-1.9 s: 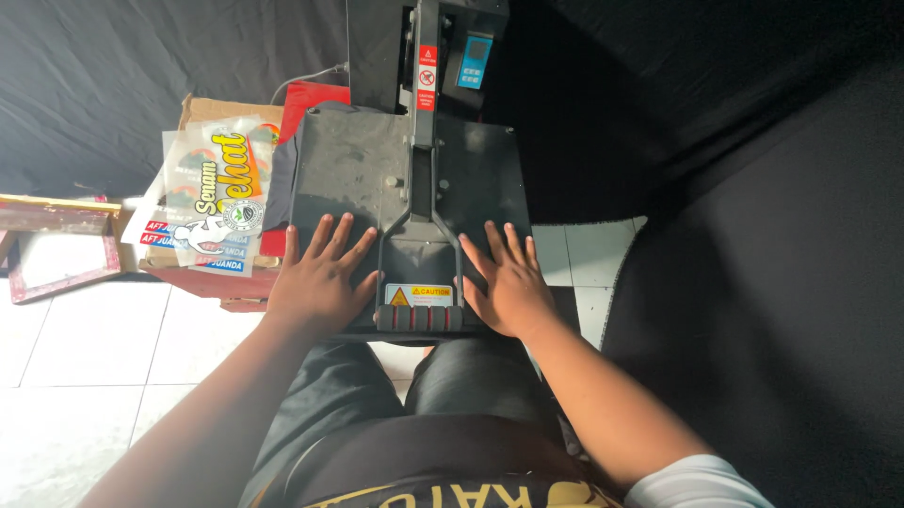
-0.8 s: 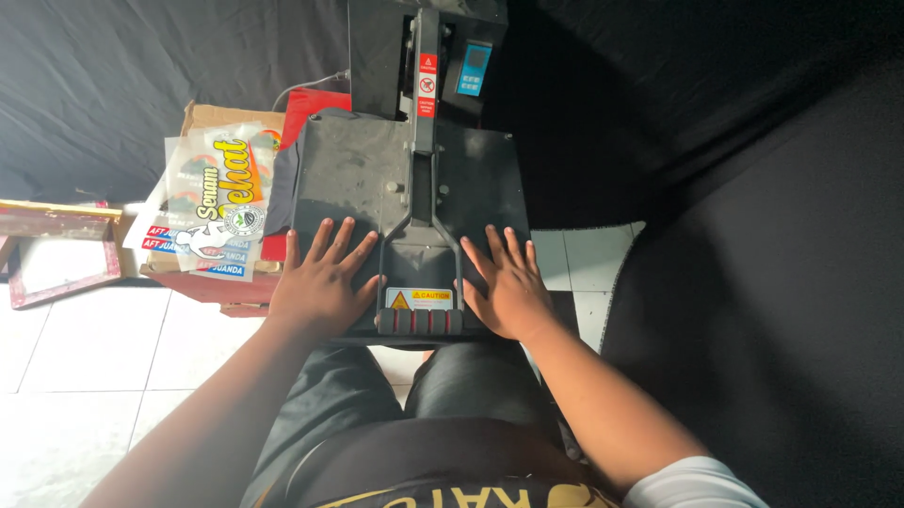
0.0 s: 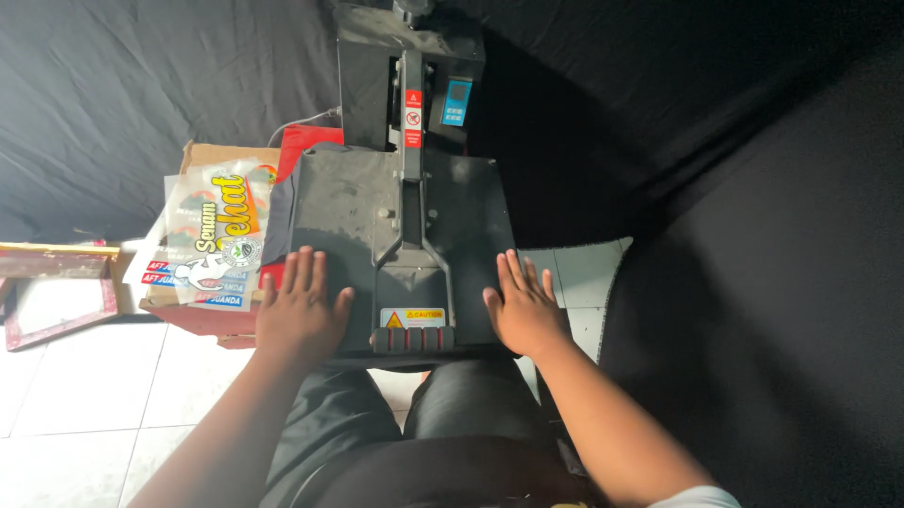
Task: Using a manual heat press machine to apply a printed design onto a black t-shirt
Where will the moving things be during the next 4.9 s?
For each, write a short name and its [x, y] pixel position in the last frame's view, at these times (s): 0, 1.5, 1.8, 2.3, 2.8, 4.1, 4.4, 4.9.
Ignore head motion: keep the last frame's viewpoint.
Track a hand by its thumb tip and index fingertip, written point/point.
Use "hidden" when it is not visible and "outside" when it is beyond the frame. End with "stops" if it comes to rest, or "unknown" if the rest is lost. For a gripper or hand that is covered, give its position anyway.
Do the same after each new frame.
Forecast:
left hand: [351, 292]/[322, 258] [365, 330]/[367, 290] [319, 310]/[289, 271] [373, 277]/[349, 238] [334, 270]/[297, 241] [374, 296]/[353, 254] stops
right hand: [484, 292]/[500, 259] [479, 322]/[476, 284] [513, 306]/[525, 269] [464, 278]/[474, 242] [501, 262]/[512, 237] [437, 342]/[426, 321] [438, 340]/[425, 318] [431, 348]/[425, 303]

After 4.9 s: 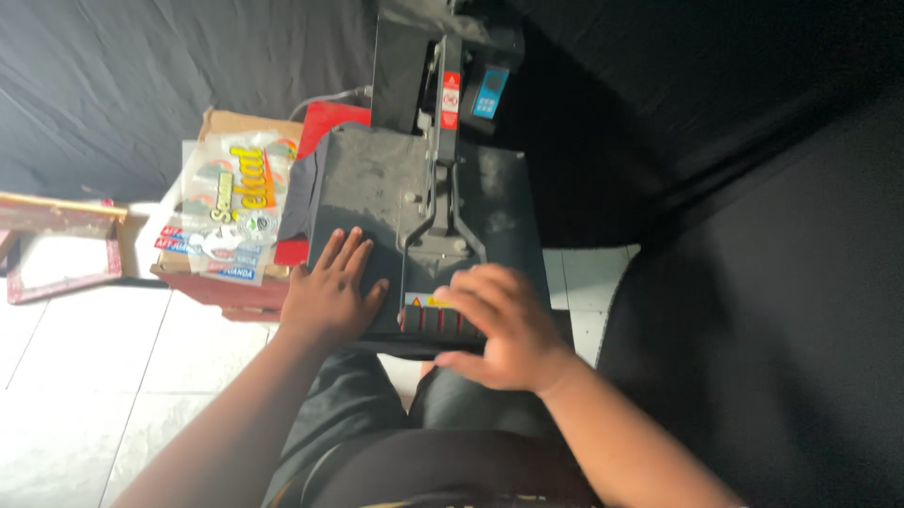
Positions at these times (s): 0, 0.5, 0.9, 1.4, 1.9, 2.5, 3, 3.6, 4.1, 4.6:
black heat press lid with lever handle: [427, 233] [430, 233] [429, 235] [434, 234] [456, 224] [474, 172] [470, 149] [458, 146] stops
KELOMPOK TANI printed transfer film: hidden hidden hidden hidden [483, 319] [483, 319] [483, 319] [431, 286] [438, 252] [437, 221]
black t-shirt: [299, 200] [299, 200] [299, 200] [299, 200] [299, 200] [299, 200] [299, 200] [423, 282] [424, 288] [419, 282]
left hand: [383, 287]/[367, 247] [372, 293]/[363, 269] [305, 325]/[316, 316] [308, 323]/[316, 317] [311, 278]/[330, 248] [309, 164]/[331, 168] [297, 153]/[301, 131] [349, 300]/[327, 272] [371, 290]/[359, 264] [384, 272]/[369, 241]
right hand: [449, 345]/[446, 299] [544, 319]/[542, 330] [555, 319]/[546, 331] [559, 319]/[548, 331] [603, 280]/[584, 295] [638, 184]/[610, 198] [658, 196]/[643, 177] [520, 270]/[528, 264] [509, 251]/[521, 236] [455, 281]/[454, 254]

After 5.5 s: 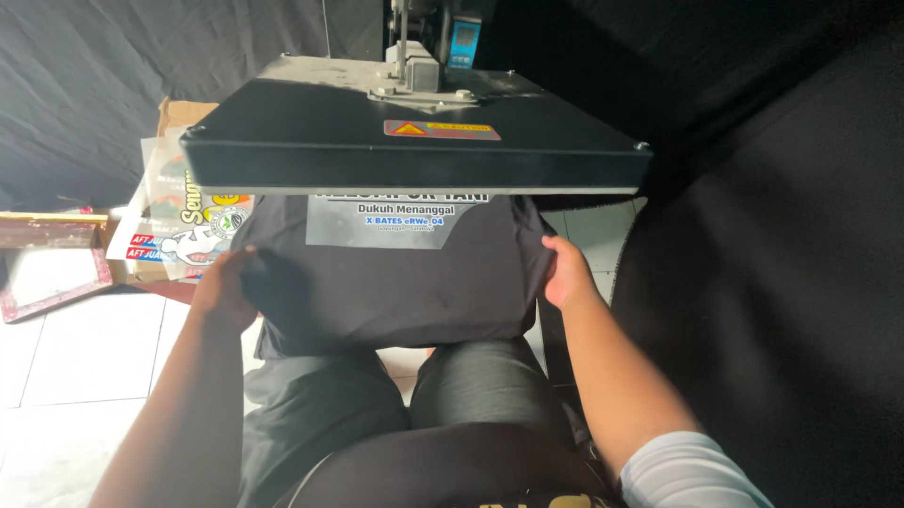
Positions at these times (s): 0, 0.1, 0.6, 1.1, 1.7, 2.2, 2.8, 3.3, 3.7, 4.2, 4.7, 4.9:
left hand: [252, 242]/[249, 244] [242, 227]/[253, 236] [242, 254]/[231, 231] [255, 268]/[257, 284] [259, 313]/[237, 271] [370, 323]/[366, 273] [358, 285]/[335, 245] [355, 289]/[333, 249] [352, 287]/[331, 246] stops
right hand: [543, 232]/[537, 234] [543, 219]/[533, 227] [556, 229]/[549, 232] [556, 271]/[544, 276] [557, 302]/[552, 275] [467, 299]/[470, 258] [447, 281]/[445, 242] stops

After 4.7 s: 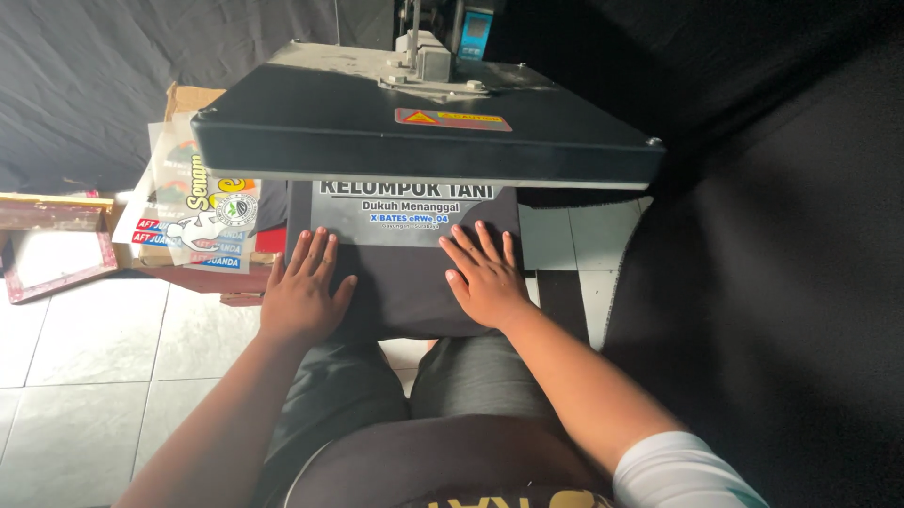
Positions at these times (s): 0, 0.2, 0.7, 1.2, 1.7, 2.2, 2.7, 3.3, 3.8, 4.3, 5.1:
black t-shirt: [403, 261] [403, 261] [403, 261] [403, 261] [408, 258] [407, 261] [405, 260] [402, 266] [404, 263] [406, 267] [437, 283]
left hand: [354, 283]/[332, 240] [355, 284]/[334, 239] [348, 320]/[334, 263] [364, 339]/[389, 306] [290, 300]/[281, 309] [286, 331]/[288, 322] [245, 319]/[244, 303] [306, 237]/[289, 218] [295, 203]/[293, 198] [292, 185]/[282, 178] [356, 256]/[344, 219]
right hand: [451, 276]/[441, 241] [452, 278]/[445, 239] [500, 289]/[502, 252] [472, 335]/[463, 297] [519, 289]/[525, 291] [530, 328]/[530, 308] [549, 306]/[546, 295] [474, 295]/[477, 255] [480, 296]/[465, 259] [482, 299]/[464, 262] [486, 301]/[468, 261]

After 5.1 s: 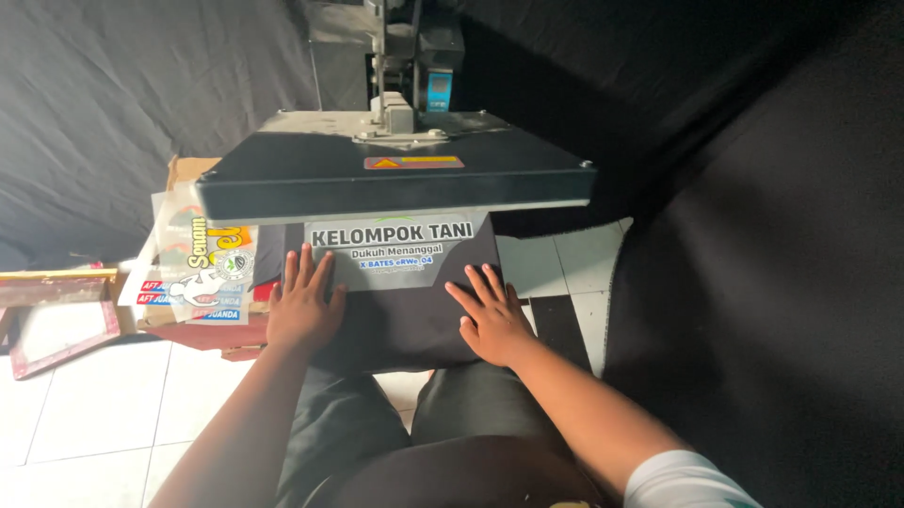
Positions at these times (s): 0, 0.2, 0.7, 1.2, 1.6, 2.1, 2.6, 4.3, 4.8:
black heat press lid with lever handle: [393, 159] [393, 159] [393, 159] [393, 159] [393, 159] [407, 173] [415, 183] [391, 249] [391, 249]
left hand: [342, 288]/[329, 255] [341, 290]/[326, 254] [344, 295]/[333, 268] [342, 294]/[331, 267] [357, 351]/[348, 305] [180, 237]/[194, 257] [253, 211]/[240, 221] unknown
right hand: [469, 322]/[449, 286] [469, 322]/[449, 285] [469, 322]/[448, 284] [467, 320]/[448, 284] [469, 322]/[450, 286] [619, 203]/[597, 194] [577, 189]/[583, 211] [470, 292]/[477, 274] [469, 284]/[476, 270]

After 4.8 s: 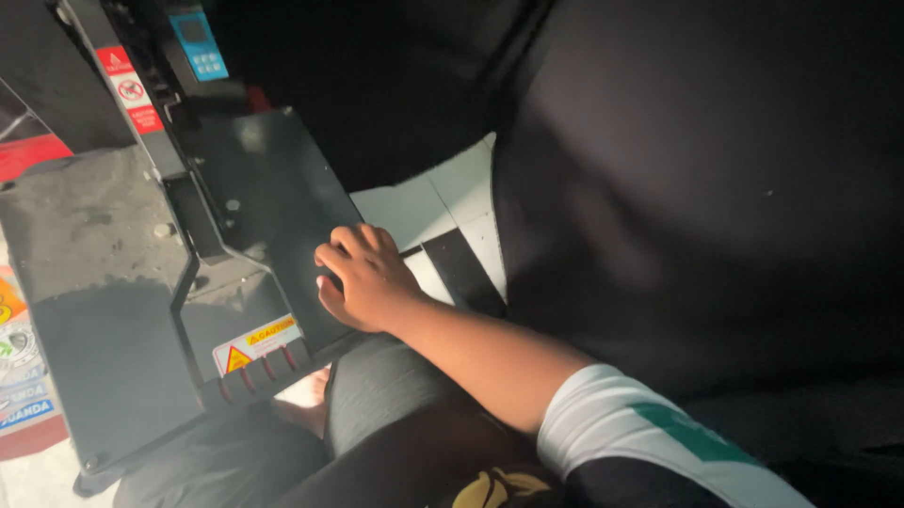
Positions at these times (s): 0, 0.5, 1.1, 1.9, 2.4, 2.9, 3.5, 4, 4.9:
right hand: [322, 284]/[324, 267] [325, 291]/[317, 272] [319, 294]/[312, 261] [319, 307]/[297, 268] [312, 280]/[297, 251] [357, 261]/[359, 222] [309, 301]/[293, 249] [309, 305]/[292, 259] [305, 309]/[290, 260]

